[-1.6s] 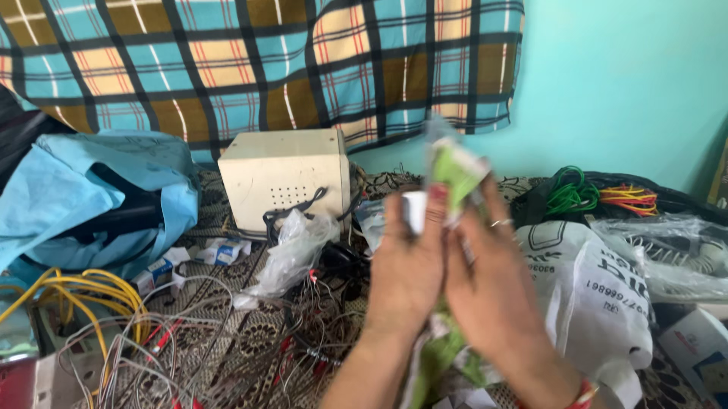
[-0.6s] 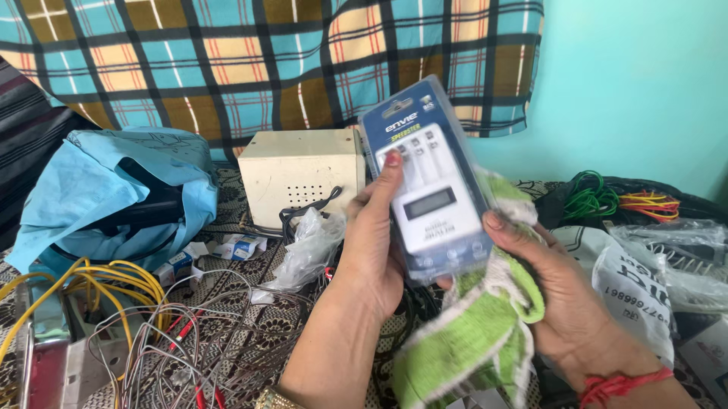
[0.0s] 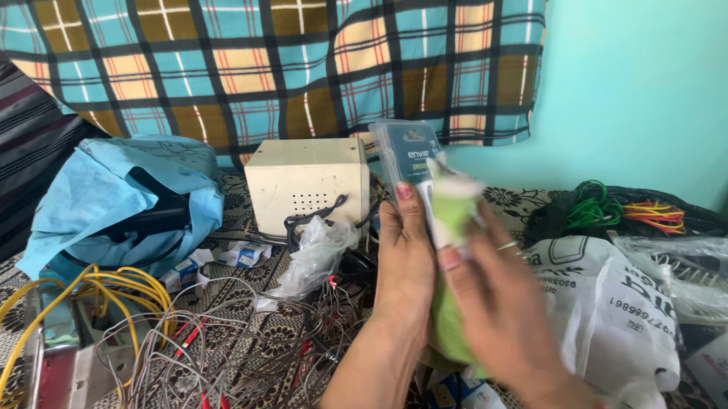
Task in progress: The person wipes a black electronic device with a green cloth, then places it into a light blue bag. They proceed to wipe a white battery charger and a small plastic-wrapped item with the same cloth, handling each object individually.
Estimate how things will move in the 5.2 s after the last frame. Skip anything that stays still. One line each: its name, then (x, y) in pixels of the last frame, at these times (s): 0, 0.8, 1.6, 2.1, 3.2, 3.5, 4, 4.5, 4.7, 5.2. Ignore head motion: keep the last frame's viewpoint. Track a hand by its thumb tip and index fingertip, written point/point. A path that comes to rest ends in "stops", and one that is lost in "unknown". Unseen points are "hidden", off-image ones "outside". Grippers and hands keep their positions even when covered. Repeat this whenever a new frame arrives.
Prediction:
white battery charger in blue blister pack: (414, 187) (433, 167) (366, 174) (387, 170) (630, 171) (695, 168) (582, 169) (512, 191) (523, 189) (519, 213)
green and white cloth: (453, 267) (454, 234) (459, 301) (448, 270) stops
left hand: (401, 197)/(404, 205) (429, 206)/(441, 199) (313, 170)/(350, 156) (370, 165)/(370, 169) (611, 149)/(566, 165) (657, 164)/(606, 183) (566, 208)/(527, 190) (512, 229)/(471, 202) (524, 219)/(487, 196) (517, 239)/(504, 224)
right hand: (450, 254)/(452, 204) (464, 238)/(455, 206) (453, 244)/(453, 255) (481, 247)/(475, 227) (647, 200)/(627, 203) (689, 177)/(672, 193) (594, 178)/(587, 188) (525, 195)/(530, 202) (548, 186)/(550, 189) (530, 214)/(547, 216)

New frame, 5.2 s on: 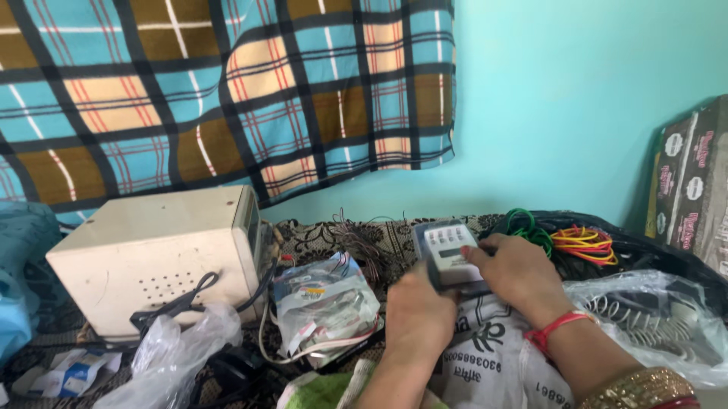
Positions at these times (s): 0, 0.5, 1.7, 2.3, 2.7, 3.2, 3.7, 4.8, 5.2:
white battery charger in blue blister pack: (450, 254) (427, 239) (453, 260) stops
green and white cloth: (324, 391) (324, 391) (324, 391) outside (265, 372) outside (344, 323) (293, 307) (411, 376)
blue and white plastic cable packet: (324, 307) (332, 296) (340, 264) (260, 346) (310, 283) (325, 375) hidden (277, 382) (271, 396)
left hand: (450, 289)/(435, 267) (314, 311)/(313, 282) (312, 292)/(323, 266) (240, 314)/(270, 305) (293, 345)/(318, 311) (268, 324)/(283, 298) (251, 311)/(343, 307) (244, 329)/(316, 326) (194, 294)/(268, 304)
right hand: (465, 250)/(484, 247) (400, 266)/(408, 244) (369, 295)/(358, 299) (396, 339)/(404, 318) (330, 368)/(306, 291) (396, 322)/(380, 306) (348, 384)/(354, 310) (323, 384)/(303, 314) (396, 328)/(367, 326)

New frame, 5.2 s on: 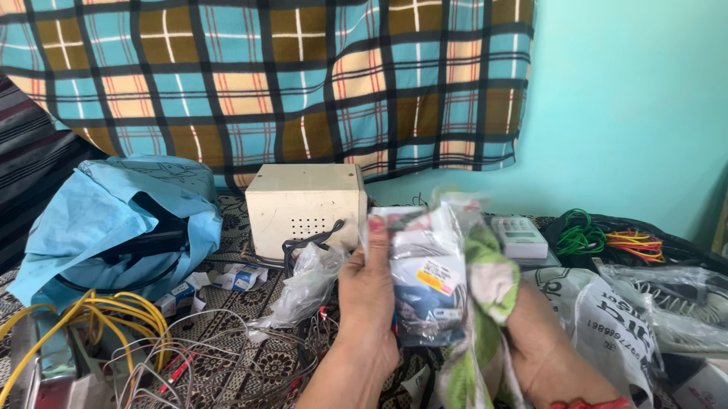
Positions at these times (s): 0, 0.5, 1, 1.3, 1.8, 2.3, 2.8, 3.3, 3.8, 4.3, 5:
green and white cloth: (483, 312) (489, 324) (518, 291) (395, 256) (425, 290) stops
blue and white plastic cable packet: (423, 273) (420, 261) (428, 249) (435, 230) (427, 222) (598, 237) (640, 209) (620, 223) (629, 244) (621, 242) (613, 250)
black plastic bag: (631, 244) (631, 244) (631, 244) (631, 244) (631, 244) (631, 244) (631, 244) (631, 244) (631, 244) (631, 244) (677, 215)
left hand: (374, 216)/(397, 239) (384, 237)/(372, 242) (407, 246)/(427, 257) (399, 254)/(418, 255) (400, 201)/(419, 217) (584, 214)/(573, 216) (600, 217)/(582, 190) (583, 229)/(579, 215) (573, 228)/(577, 224) (561, 223)/(558, 226) (559, 222)/(572, 205)
right hand: (482, 268)/(457, 268) (474, 265)/(461, 262) (539, 247)/(545, 244) (434, 293)/(421, 240) (504, 253)/(506, 221) (630, 255)/(617, 246) (670, 221)/(672, 212) (643, 239)/(649, 226) (653, 253)/(662, 240) (649, 244)/(675, 207) (648, 251)/(612, 233)

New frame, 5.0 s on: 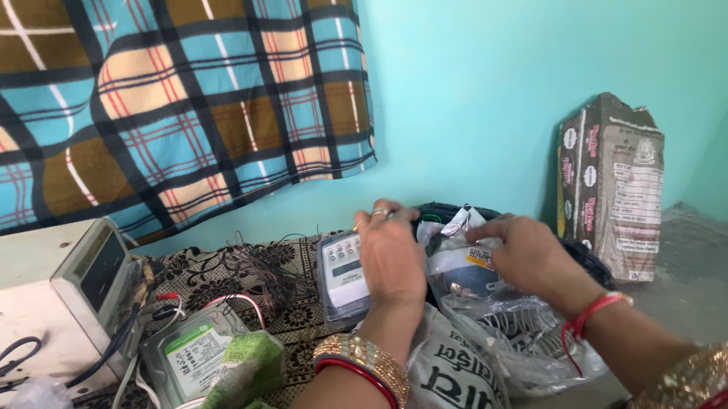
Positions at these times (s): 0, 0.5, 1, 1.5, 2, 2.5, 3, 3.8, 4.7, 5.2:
green and white cloth: (248, 370) (248, 370) (248, 370) (248, 370) (248, 370) outside outside outside outside outside
blue and white plastic cable packet: (469, 261) (465, 238) (456, 229) (450, 222) (466, 234) (487, 251) stops
black headset with cable: outside outside outside outside outside outside outside outside (164, 253) (226, 263)
black plastic bag: (512, 241) (500, 227) (488, 228) (484, 235) (494, 252) (504, 277) stops
left hand: (404, 241)/(415, 216) (417, 247)/(420, 194) (414, 244)/(418, 188) (410, 244)/(413, 203) (297, 226)/(313, 209) (204, 357)/(197, 333) outside/(162, 386) outside outside outside
right hand: (503, 255)/(467, 238) (501, 236)/(486, 223) (490, 239)/(484, 235) (459, 246)/(459, 237) (418, 235)/(415, 226) (247, 347)/(274, 330) (281, 407)/(259, 386) outside (194, 192)/(190, 209) (278, 159)/(279, 196)

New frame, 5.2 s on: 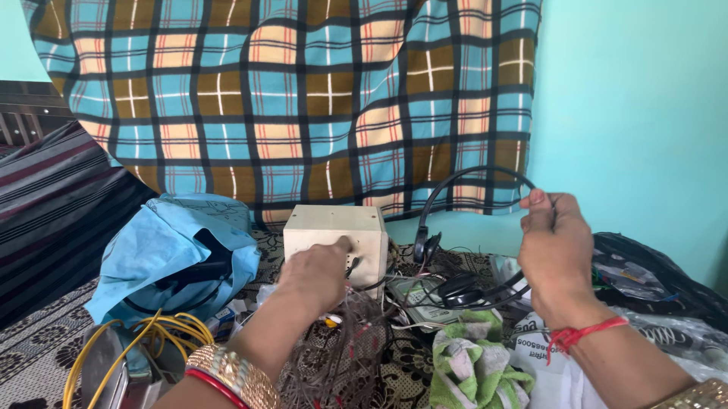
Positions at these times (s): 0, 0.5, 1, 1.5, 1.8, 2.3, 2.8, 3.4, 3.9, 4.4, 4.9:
black headset with cable: (472, 236) (468, 242) (456, 243) (491, 207) (472, 225) (478, 240) (501, 260) (504, 261) (482, 267) (492, 273) (503, 282)
tangle of grey wires with red plugs: (336, 352) (336, 355) (336, 355) (280, 369) (266, 364) stops
left hand: (338, 267)/(344, 245) (416, 262)/(401, 266) (406, 295)/(419, 289) (305, 290)/(297, 297) (396, 229)/(381, 238) (478, 295)/(472, 278) (480, 306)/(463, 267) (482, 306)/(461, 274) (446, 266)/(447, 260) (472, 335)/(442, 291) (461, 262)/(454, 259)
right hand: (535, 192)/(522, 207) (514, 191)/(519, 206) (503, 193)/(503, 204) (565, 167)/(550, 178) (520, 172)/(509, 180) (516, 183)/(497, 193) (537, 196)/(519, 198) (550, 187)/(533, 184) (512, 201)/(501, 207) (514, 202)/(509, 214) (504, 213)/(502, 222)

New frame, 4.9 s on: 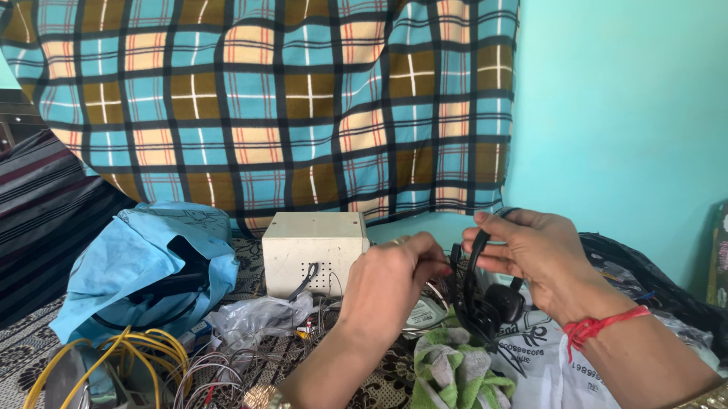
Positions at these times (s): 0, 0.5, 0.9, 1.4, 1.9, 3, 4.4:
black headset with cable: (480, 284) (467, 284) (462, 270) (452, 279) (454, 280) (437, 279) (441, 283)
left hand: (439, 265)/(432, 262) (412, 242)/(411, 238) (471, 287)/(428, 271) (447, 294)/(407, 256) (419, 273)/(405, 243) (393, 244)/(385, 234) (386, 276)/(383, 271)
right hand: (480, 215)/(479, 225) (475, 226)/(476, 238) (501, 206)/(498, 216) (446, 246)/(461, 251) (456, 233)/(450, 215) (442, 241)/(464, 204) (462, 250)/(457, 243)

